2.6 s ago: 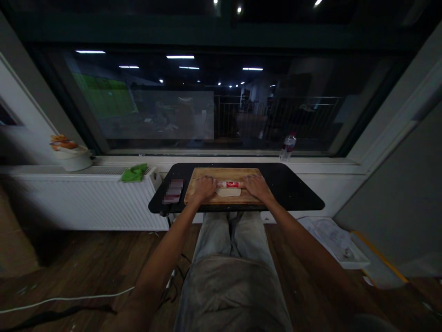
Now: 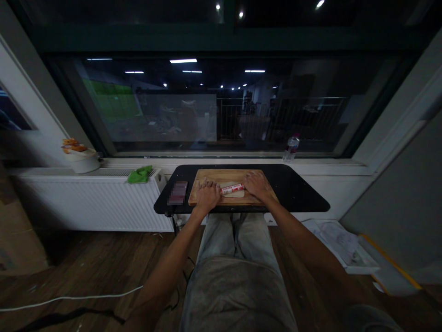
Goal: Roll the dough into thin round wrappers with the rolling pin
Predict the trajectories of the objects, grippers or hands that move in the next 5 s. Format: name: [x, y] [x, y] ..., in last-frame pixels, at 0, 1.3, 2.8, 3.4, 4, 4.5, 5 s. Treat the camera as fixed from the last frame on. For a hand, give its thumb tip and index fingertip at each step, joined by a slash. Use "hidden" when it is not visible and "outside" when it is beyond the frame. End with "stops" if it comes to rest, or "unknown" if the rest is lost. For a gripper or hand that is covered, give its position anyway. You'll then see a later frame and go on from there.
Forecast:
left hand: [218, 186]/[217, 187] [217, 185]/[214, 188] [221, 190]/[219, 191] [227, 201]/[223, 194] [224, 195]/[220, 187] [216, 180]/[215, 178] [216, 186]/[215, 182]
right hand: [245, 180]/[245, 181] [251, 198]/[250, 191] [248, 183]/[245, 182] [247, 184]/[247, 184] [247, 182]/[246, 181] [245, 182]/[247, 185] [248, 186]/[250, 187]

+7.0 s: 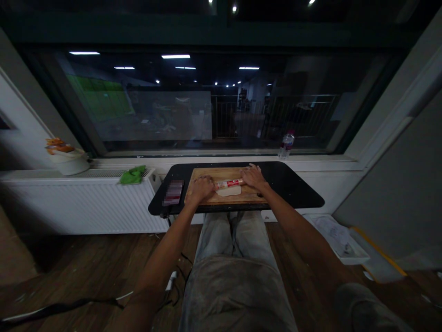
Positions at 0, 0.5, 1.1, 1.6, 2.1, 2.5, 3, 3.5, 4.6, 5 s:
wooden rolling pin with red and white label: [227, 183] [225, 181] [225, 182] [227, 184] [227, 189] [228, 192] [227, 188] [226, 183] [224, 194] [225, 193]
right hand: [241, 172]/[240, 173] [240, 173]/[240, 173] [241, 176]/[241, 175] [244, 180]/[243, 179] [247, 186]/[243, 183] [249, 188]/[246, 181] [245, 182]/[243, 180] [242, 176]/[243, 178] [236, 211]/[232, 198] [237, 204]/[235, 193]

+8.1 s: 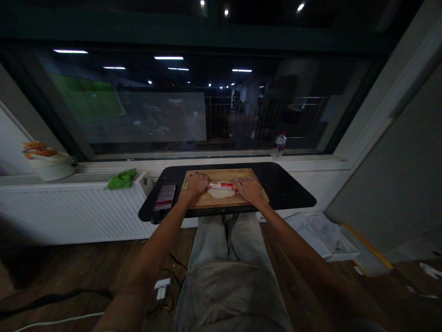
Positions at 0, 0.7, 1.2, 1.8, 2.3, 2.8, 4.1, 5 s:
right hand: [236, 182]/[237, 182] [237, 178]/[236, 178] [236, 169]/[236, 173] stops

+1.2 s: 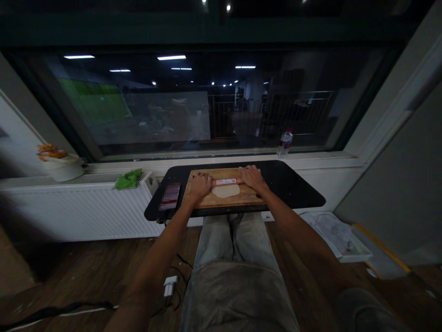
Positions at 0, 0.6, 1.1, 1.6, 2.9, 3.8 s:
wooden rolling pin with red and white label: [226, 182] [225, 179] [225, 177] [226, 178] [225, 182] [225, 191]

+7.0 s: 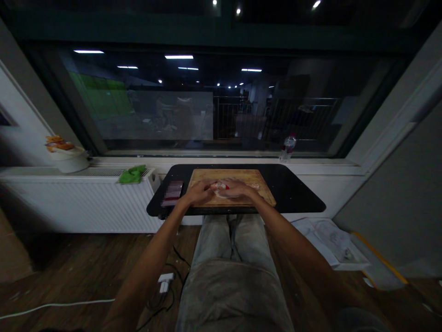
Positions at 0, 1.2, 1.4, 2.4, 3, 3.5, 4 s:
wooden rolling pin with red and white label: [222, 185] [224, 192] [225, 186] [225, 182] [229, 174] [227, 176] [225, 188]
flat round dough wrapper: [224, 192] [224, 192] [224, 192] [224, 192] [233, 191] [225, 192] [224, 194]
left hand: [213, 188]/[218, 182] [210, 196]/[217, 188] [212, 187]/[216, 184] [210, 177]/[211, 174] [242, 190]/[232, 180] [215, 174]/[218, 177] unknown
right hand: [217, 192]/[216, 181] [226, 193]/[222, 184] [230, 183]/[227, 177] [238, 184]/[235, 178] [242, 180]/[240, 173] [241, 180]/[237, 175] [240, 183]/[239, 186]

